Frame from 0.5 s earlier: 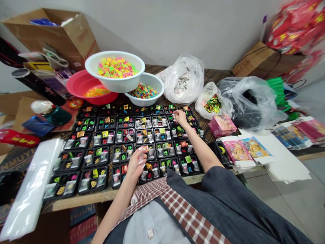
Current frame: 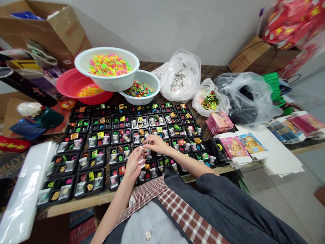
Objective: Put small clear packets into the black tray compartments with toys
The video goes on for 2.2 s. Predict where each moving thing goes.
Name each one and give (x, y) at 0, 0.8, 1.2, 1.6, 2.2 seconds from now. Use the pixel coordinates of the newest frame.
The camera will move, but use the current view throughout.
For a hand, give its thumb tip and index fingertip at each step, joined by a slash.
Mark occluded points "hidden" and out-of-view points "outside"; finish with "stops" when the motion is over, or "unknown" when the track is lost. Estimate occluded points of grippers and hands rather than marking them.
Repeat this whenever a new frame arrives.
small clear packet: (145, 146) (179, 117) (179, 118) (179, 118) hidden
small clear packet: hidden hidden (145, 148) (150, 151) (183, 119)
right hand: (142, 144)/(143, 144) (174, 108)/(175, 105) (145, 147)/(144, 144) (150, 144)/(151, 145) (180, 117)/(180, 115)

